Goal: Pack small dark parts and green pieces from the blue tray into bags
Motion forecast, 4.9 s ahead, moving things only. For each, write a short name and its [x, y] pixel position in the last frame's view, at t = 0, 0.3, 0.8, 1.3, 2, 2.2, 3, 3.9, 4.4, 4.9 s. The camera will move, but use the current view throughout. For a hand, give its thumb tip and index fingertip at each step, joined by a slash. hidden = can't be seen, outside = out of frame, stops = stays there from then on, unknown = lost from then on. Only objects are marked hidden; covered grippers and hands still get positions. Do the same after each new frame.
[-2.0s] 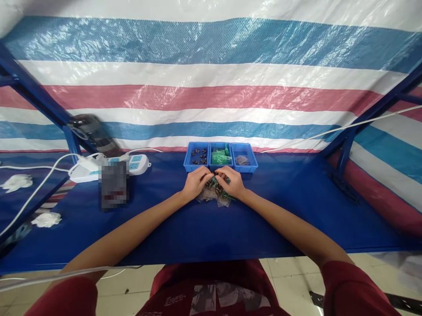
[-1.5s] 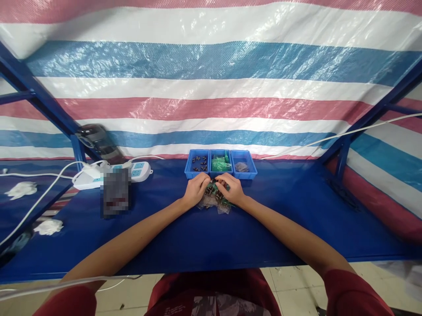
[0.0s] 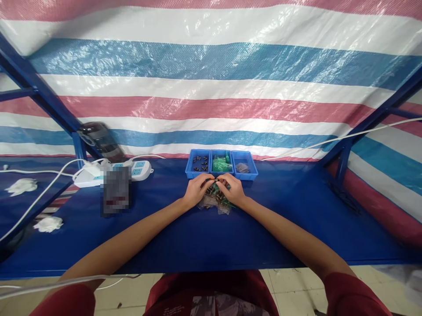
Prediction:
right hand: [218, 183]/[217, 181] [219, 183]/[216, 181] [219, 183]/[216, 183] [219, 183]/[216, 184] [220, 182]/[216, 182] [220, 183]/[217, 181] [217, 186]/[215, 183] [225, 176]/[220, 179] [223, 177]/[219, 179] [223, 179]/[218, 180]

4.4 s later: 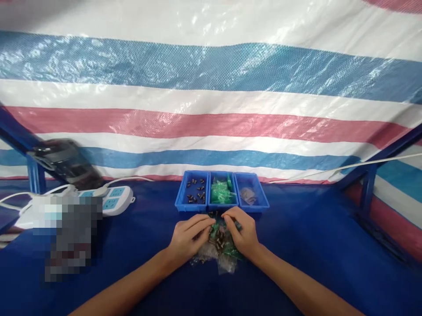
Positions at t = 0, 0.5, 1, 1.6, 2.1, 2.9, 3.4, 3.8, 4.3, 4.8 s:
small clear plastic bag: [220, 220] [220, 211] [219, 217] [219, 215] [219, 215] [218, 215] [220, 215] [219, 216] [218, 218] [218, 220]
left hand: [209, 223]/[217, 219] [208, 216]/[215, 209] [210, 217]/[215, 209] [214, 218]/[216, 211] [215, 220]/[216, 211] [214, 220]/[217, 210] [216, 221]/[218, 214] [216, 222]/[218, 216] [213, 222]/[215, 215] [205, 208]/[205, 202]
right hand: [229, 214]/[223, 216] [228, 217]/[222, 217] [228, 220]/[221, 215] [225, 223]/[221, 217] stops

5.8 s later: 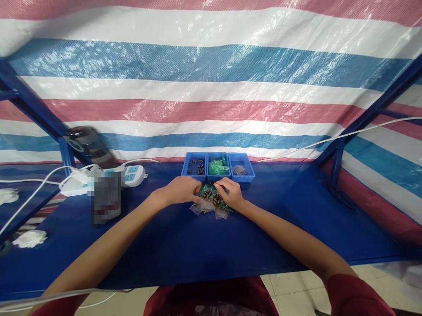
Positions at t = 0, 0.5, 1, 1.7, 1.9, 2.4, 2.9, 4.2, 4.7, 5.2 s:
left hand: [203, 201]/[197, 195] [198, 201]/[193, 206] [211, 182]/[211, 186] [214, 187]/[214, 188] [213, 187]/[212, 188] [211, 186]/[209, 189] [213, 188]/[211, 188] [211, 187]/[207, 190] [211, 186]/[210, 188] [211, 186]/[211, 183]

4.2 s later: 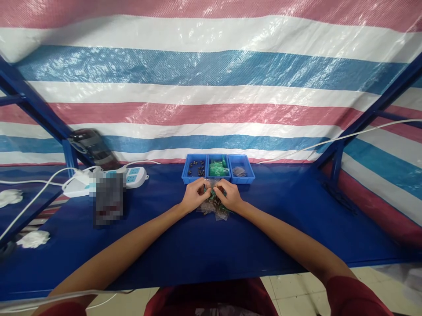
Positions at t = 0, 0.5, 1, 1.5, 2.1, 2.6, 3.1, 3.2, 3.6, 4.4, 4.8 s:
left hand: [211, 188]/[208, 192] [212, 188]/[211, 189] [211, 187]/[211, 185] [210, 186]/[210, 181] [211, 188]/[210, 183] [210, 188]/[210, 181] [211, 188]/[209, 186] stops
right hand: [216, 189]/[217, 192] [216, 189]/[216, 191] [217, 187]/[215, 189] [216, 189]/[216, 190] [217, 188]/[217, 189] [217, 188]/[217, 189] [217, 188]/[216, 188] [217, 188]/[215, 188] [217, 188]/[213, 185] stops

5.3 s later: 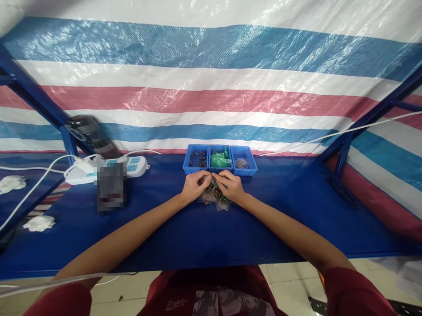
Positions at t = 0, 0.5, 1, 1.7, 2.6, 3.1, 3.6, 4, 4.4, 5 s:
small clear plastic bag: [212, 176] [214, 177] [215, 177] [213, 177] [215, 177] [215, 178] [214, 178] [215, 178] [215, 171] [229, 187]
left hand: [211, 178]/[213, 179] [211, 178]/[213, 178] [211, 177]/[213, 177] [210, 177]/[211, 180] [213, 179]/[214, 179] [213, 179]/[213, 179] [212, 179]/[213, 181] [211, 178]/[213, 179] [210, 177]/[209, 167] [210, 176]/[210, 168]
right hand: [218, 181]/[211, 175] [218, 179]/[216, 176] [218, 179]/[217, 179] [217, 181]/[214, 180] [219, 179]/[216, 181] [219, 180]/[216, 180] [218, 180]/[215, 181] [218, 180]/[215, 180] [222, 172]/[220, 171] [237, 157]/[237, 156]

